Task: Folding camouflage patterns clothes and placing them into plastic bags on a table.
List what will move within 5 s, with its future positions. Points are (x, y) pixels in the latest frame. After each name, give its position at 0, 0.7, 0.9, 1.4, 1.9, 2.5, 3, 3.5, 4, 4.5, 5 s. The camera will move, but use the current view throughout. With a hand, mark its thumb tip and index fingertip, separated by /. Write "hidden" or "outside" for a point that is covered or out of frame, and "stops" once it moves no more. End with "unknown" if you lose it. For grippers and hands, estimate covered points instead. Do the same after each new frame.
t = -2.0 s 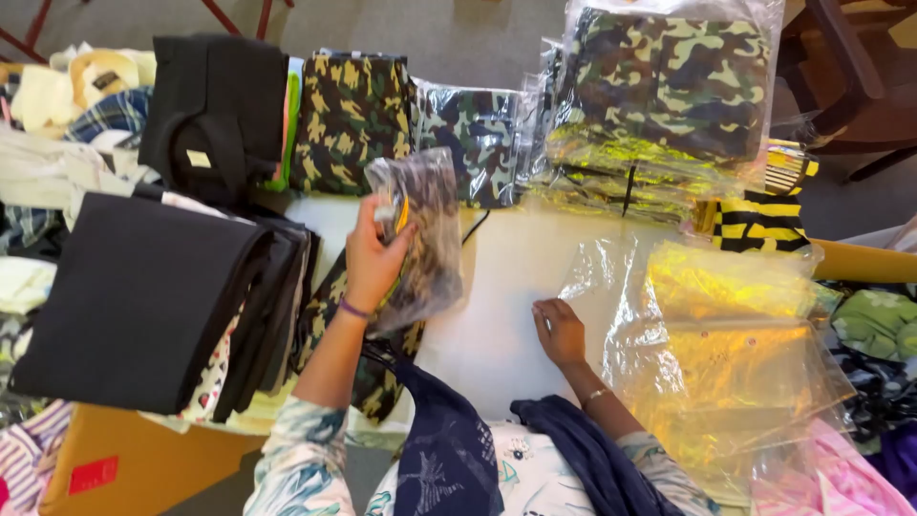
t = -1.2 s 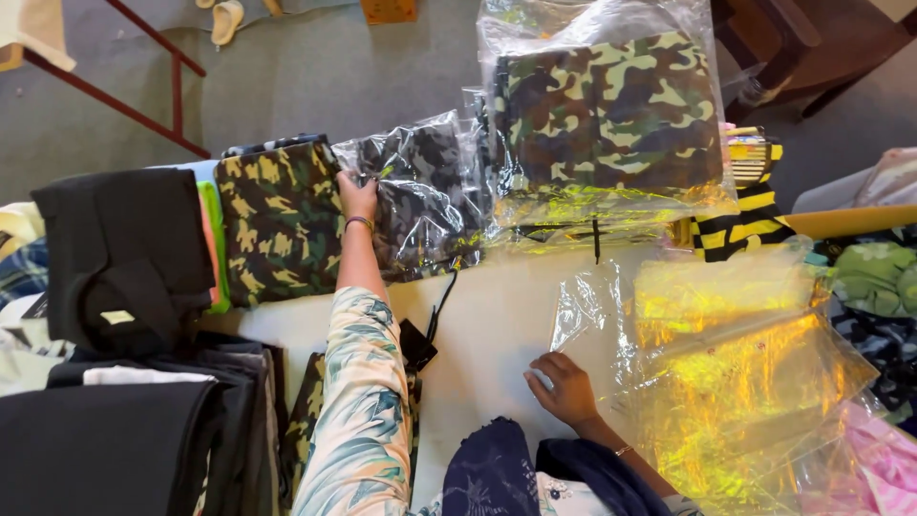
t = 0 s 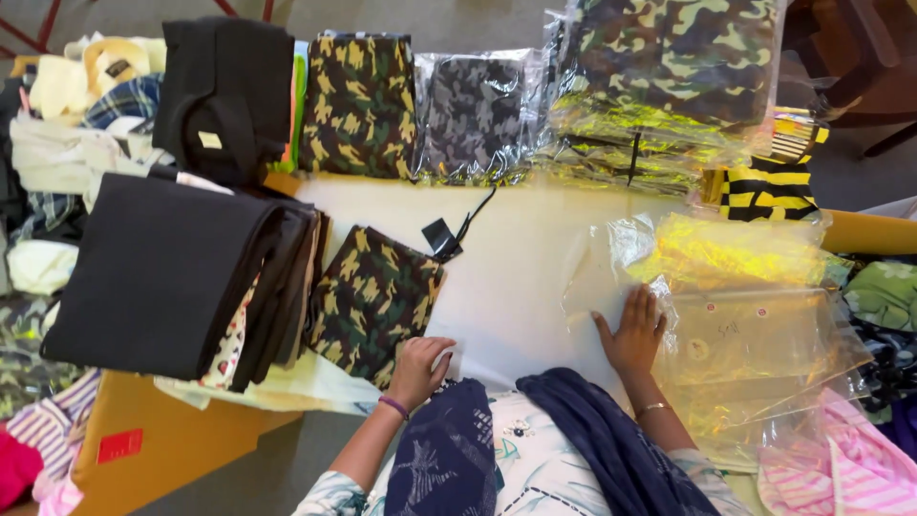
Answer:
clear plastic bag: (623, 287) (566, 303) (573, 299) (588, 278) stops
clear plastic bag: hidden (728, 361) (728, 361) (727, 351) (615, 280) (521, 288) (550, 299) (506, 287) (473, 310) (480, 302) (479, 261)
left hand: (449, 355)/(452, 343) (525, 341)/(506, 305) (530, 343)/(516, 303) (522, 344)/(531, 304) (522, 297)/(520, 277) (476, 284)/(469, 264) (511, 297)/(516, 281) (449, 297)/(447, 291) (397, 289)/(396, 290) (432, 285)/(432, 275) (382, 189)/(372, 186)
right hand: (598, 312)/(634, 288) (608, 286)/(632, 262) (678, 308)/(736, 306) (711, 316)/(743, 314) (620, 302)/(602, 283) (585, 308)/(575, 290) (521, 315)/(528, 300) (568, 302)/(566, 275) (528, 312)/(546, 276) (527, 298)/(538, 264) (525, 299)/(537, 268)

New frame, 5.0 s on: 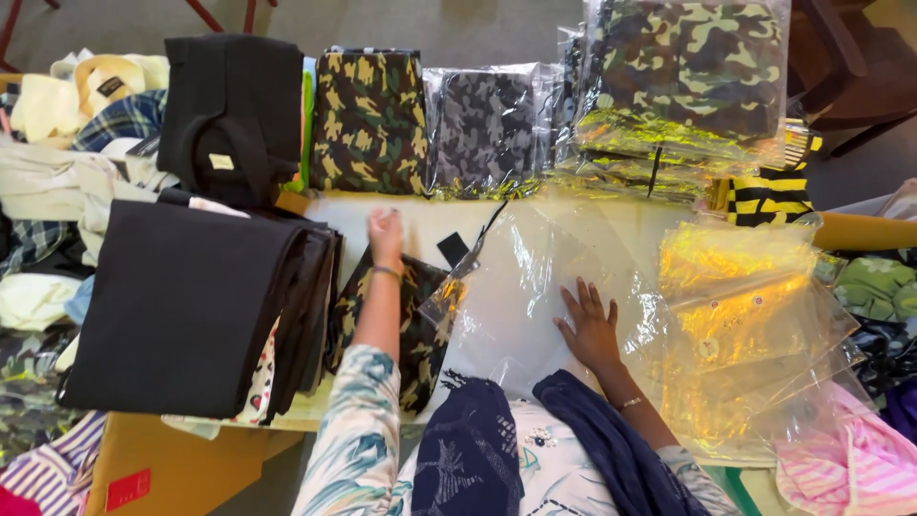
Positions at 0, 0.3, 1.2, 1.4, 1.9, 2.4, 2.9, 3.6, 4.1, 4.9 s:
folded green camouflage garment: (370, 123) (373, 120) (368, 123) (396, 160) (512, 335) (543, 280) (542, 298) (543, 302) (544, 306) (611, 309)
left hand: (397, 211)/(384, 208) (365, 172)/(367, 181) (362, 125)/(344, 120) (395, 156)/(367, 138) (497, 312)/(476, 281) (496, 284)/(471, 258) (506, 299)/(484, 275) (514, 308)/(515, 286) (496, 361)/(508, 327) (515, 316)/(513, 292)
right hand: (555, 319)/(564, 288) (548, 324)/(554, 292) (551, 312)/(550, 292) (530, 308)/(561, 254) (535, 345)/(526, 320) (552, 298)/(592, 270) (554, 319)/(577, 271) (545, 298)/(554, 290) (550, 298)/(563, 284) (623, 291)/(614, 287)

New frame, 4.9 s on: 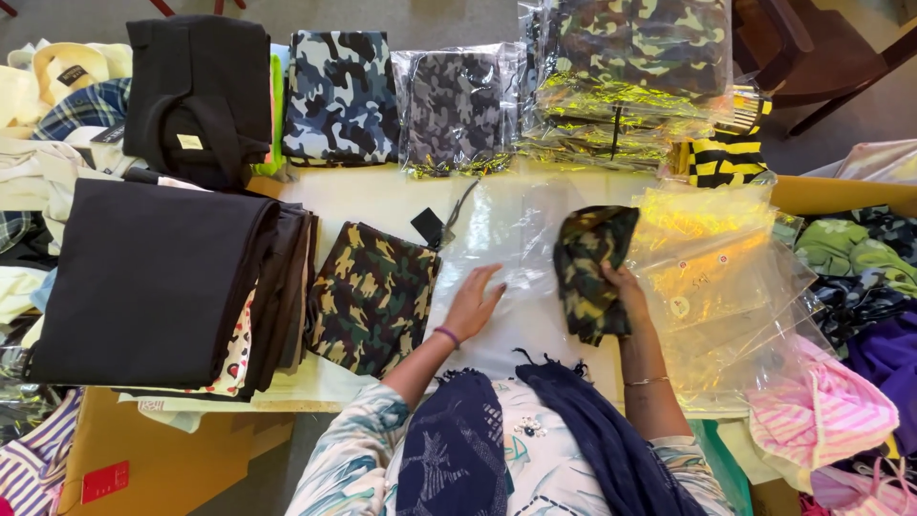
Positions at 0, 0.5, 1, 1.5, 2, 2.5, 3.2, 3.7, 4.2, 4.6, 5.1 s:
folded green camouflage garment: (593, 272) (548, 292) (558, 301) (597, 302) (557, 325) (571, 331) (555, 306) (544, 276) (534, 285) (532, 277) (529, 265)
clear plastic bag: (502, 265) (503, 274) (503, 274) (503, 275) (509, 273) (527, 266) (551, 277) (565, 279) (558, 276) (552, 265) (547, 259)
left hand: (502, 287)/(499, 266) (555, 322)/(558, 279) (542, 288)/(548, 257) (469, 300)/(468, 299) (505, 297)/(508, 289) (545, 297)/(551, 285) (564, 325)/(583, 301) (559, 337)/(577, 310) (552, 333)/(563, 309) (551, 334)/(562, 315) (553, 337)/(564, 321)
right hand: (604, 260)/(596, 258) (554, 281)/(546, 276) (547, 300)/(545, 289) (595, 289)/(593, 287) (560, 354)/(565, 334) (572, 360)/(573, 341) (564, 319)/(563, 312) (544, 303)/(553, 273) (537, 291)/(536, 263) (513, 265)/(548, 225) (507, 292)/(517, 253)

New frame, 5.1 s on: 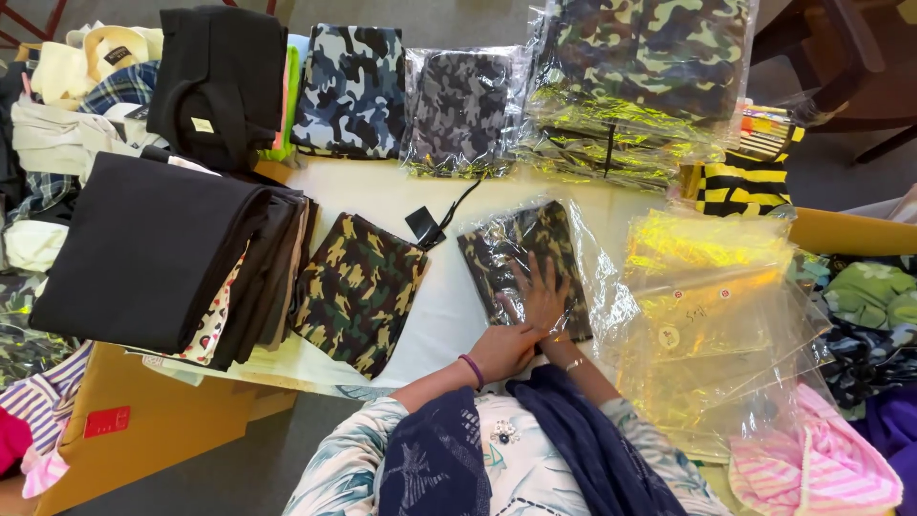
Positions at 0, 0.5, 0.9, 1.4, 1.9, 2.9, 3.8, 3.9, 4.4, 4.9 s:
folded green camouflage garment: (526, 272) (523, 281) (525, 277) (511, 265) (512, 266) (514, 268) (512, 275) (508, 286) (504, 298) (478, 273)
clear plastic bag: (533, 269) (528, 279) (533, 277) (519, 273) (516, 273) (517, 270) (511, 276) (507, 287) (503, 298) (477, 272)
left hand: (532, 349)/(546, 334) (490, 307)/(473, 281) (500, 311)/(482, 290) (470, 344)/(485, 310) (473, 381)/(489, 329) (470, 307)/(473, 306) (443, 304)/(454, 301) (449, 315)/(455, 306) (451, 243)/(457, 247) (453, 238)/(442, 218)
right hand: (499, 297)/(513, 259) (522, 272)/(530, 241) (521, 357)/(517, 326) (614, 322)/(608, 314) (577, 316)/(574, 310) (539, 348)/(536, 325) (539, 310)/(540, 292) (536, 293)/(539, 283) (546, 232)/(541, 234) (551, 266)/(544, 264)

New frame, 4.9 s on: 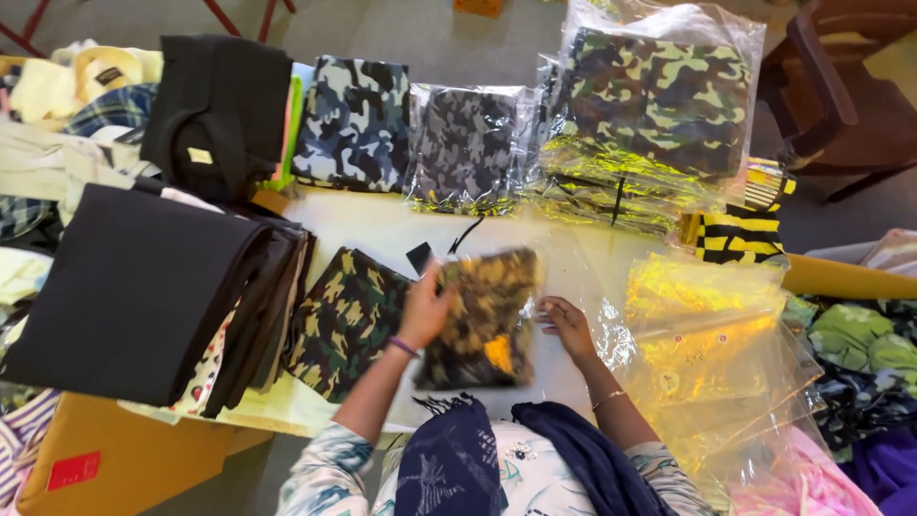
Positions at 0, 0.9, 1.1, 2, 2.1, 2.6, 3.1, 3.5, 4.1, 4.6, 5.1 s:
folded green camouflage garment: (481, 318) (457, 157) (455, 153) (471, 151) stops
clear plastic bag: (481, 318) (458, 154) (456, 151) (470, 149) stops
clear plastic bag with round stickers: hidden hidden (696, 364) (709, 373) (713, 370) (708, 344) (520, 348) (504, 375) (492, 354) (598, 392) (560, 331)
clear plastic bag with round stickers: hidden hidden hidden hidden hidden hidden (648, 360) (648, 360) (648, 337) (750, 329) (575, 325)
left hand: (456, 281)/(444, 258) (425, 103)/(421, 99) (427, 103)/(419, 95) (448, 331)/(445, 309) (434, 360)/(432, 338) (481, 371)/(480, 350) (472, 324)/(468, 321) (441, 319)/(461, 324) (448, 320)/(450, 303) (539, 350)/(569, 313) (500, 293)/(487, 275)
right hand: (549, 305)/(541, 302) (513, 343)/(525, 328) (515, 344)/(527, 329) (657, 329)/(692, 323) (662, 342)/(721, 347) (643, 333)/(638, 320) (545, 378)/(588, 328) (553, 401)/(542, 396) (618, 364)/(620, 351) (745, 375)/(748, 366) (599, 379)/(579, 360)

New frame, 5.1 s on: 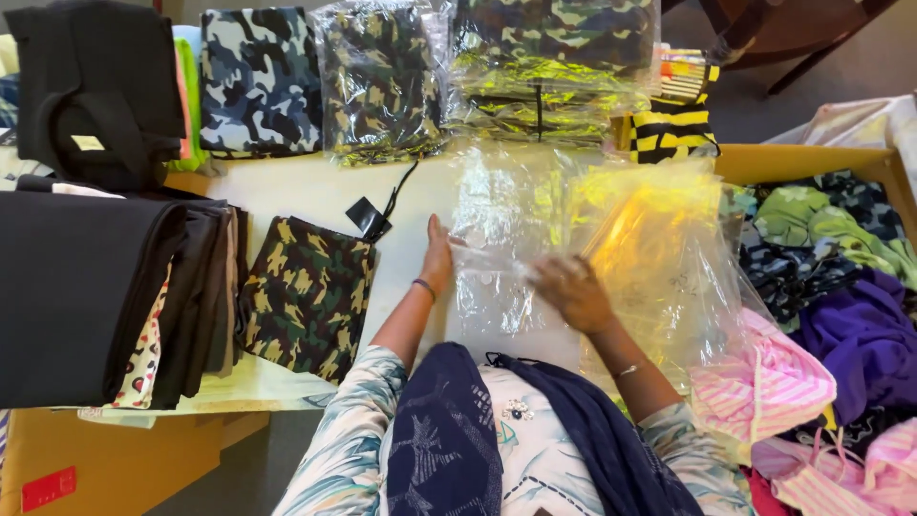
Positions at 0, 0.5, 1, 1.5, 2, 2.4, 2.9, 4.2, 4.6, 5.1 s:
green camouflage garment with black tag: (308, 298) (308, 298) (308, 298) (308, 298) (308, 298) (308, 298) (308, 298) (309, 288) (302, 284) (440, 267)
clear plastic bag: (645, 251) (631, 256) (702, 234) (559, 241) (448, 239) (326, 185) (430, 253) (390, 295) stops
left hand: (448, 229)/(434, 215) (458, 245)/(458, 237) (502, 284)/(512, 241) (523, 264)/(490, 201) (414, 233)/(417, 235) (323, 211)/(333, 220) (484, 279)/(452, 280) (369, 283)/(343, 262) (324, 263)/(318, 254) (493, 343)/(492, 304)
right hand: (548, 290)/(526, 276) (602, 282)/(644, 262) (697, 251)/(682, 255) (596, 244)/(576, 244) (547, 270)/(543, 230) (534, 252)/(531, 239) (499, 258)/(516, 216) (452, 316)/(444, 293) (474, 270)/(465, 262) (503, 237)/(448, 247)

